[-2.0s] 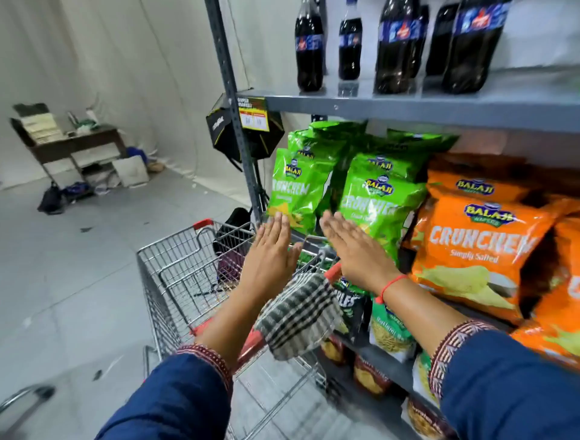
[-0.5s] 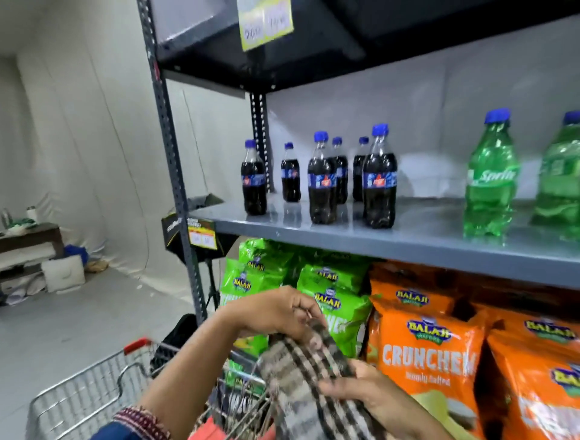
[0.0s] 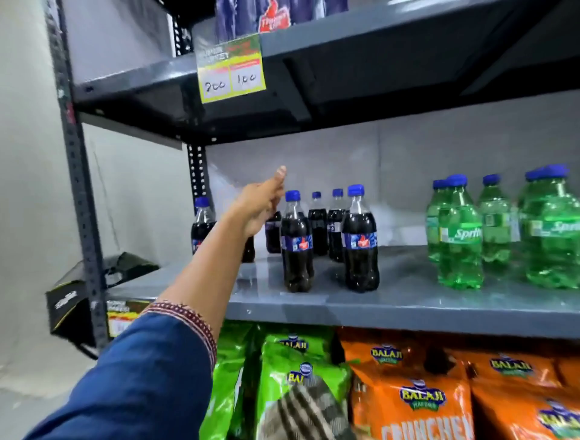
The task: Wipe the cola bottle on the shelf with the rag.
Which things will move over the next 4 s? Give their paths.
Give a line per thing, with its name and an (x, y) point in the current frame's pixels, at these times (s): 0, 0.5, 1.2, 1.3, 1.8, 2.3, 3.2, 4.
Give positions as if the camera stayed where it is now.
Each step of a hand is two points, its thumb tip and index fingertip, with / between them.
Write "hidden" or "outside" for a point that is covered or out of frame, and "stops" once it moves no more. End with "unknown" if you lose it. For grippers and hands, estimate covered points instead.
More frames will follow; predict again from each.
black and white checkered rag: (335, 437) (295, 330) (316, 266) (317, 266) (319, 268) (321, 256) (326, 258) (335, 284)
left hand: (286, 170)/(287, 188) (299, 186)/(307, 198) stops

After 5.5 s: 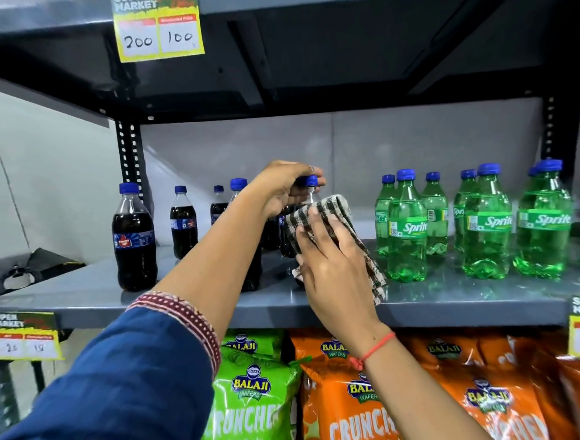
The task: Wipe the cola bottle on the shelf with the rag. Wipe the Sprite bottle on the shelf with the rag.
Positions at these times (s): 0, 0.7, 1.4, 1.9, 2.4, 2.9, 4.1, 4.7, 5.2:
black and white checkered rag: (341, 243) (334, 235) (333, 239) (334, 246) (329, 236) (349, 267) (436, 235) (436, 239) (429, 231)
left hand: (315, 170)/(320, 175) (312, 173)/(321, 177) (315, 172)/(324, 177) (312, 173)/(322, 177) (313, 174)/(323, 178) (313, 174)/(321, 177) (408, 168)/(417, 173) stops
right hand: (306, 256)/(304, 230) (309, 256)/(286, 219) (308, 263)/(288, 229) (308, 280)/(288, 240) (293, 257)/(298, 213) (334, 300)/(311, 281) (405, 262)/(390, 219) (413, 257)/(391, 222) (416, 251)/(400, 210)

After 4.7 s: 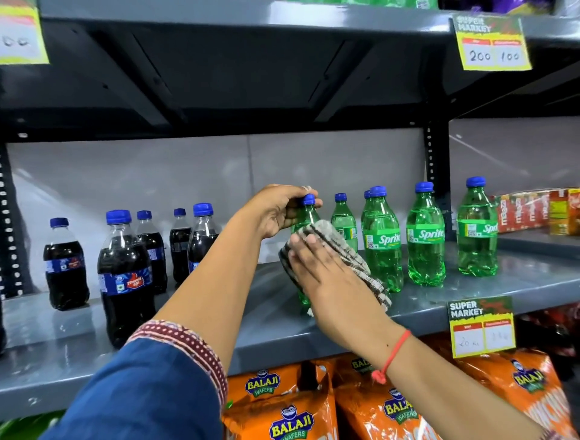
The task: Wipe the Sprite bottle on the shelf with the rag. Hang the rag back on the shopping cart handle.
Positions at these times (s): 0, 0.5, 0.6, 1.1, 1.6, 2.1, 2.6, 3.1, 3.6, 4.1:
black and white checkered rag: (337, 260) (331, 252) (332, 259) (328, 289) (362, 282) (306, 407) outside hidden hidden hidden
left hand: (309, 191)/(318, 196) (309, 191)/(318, 197) (309, 190)/(318, 196) (307, 188)/(313, 192) (315, 248)/(313, 219) (219, 388)/(215, 390) unknown
right hand: (317, 281)/(296, 246) (322, 273)/(303, 233) (324, 284)/(304, 239) (325, 259)/(318, 236) (324, 224)/(313, 219) (304, 285)/(290, 276) outside outside outside outside

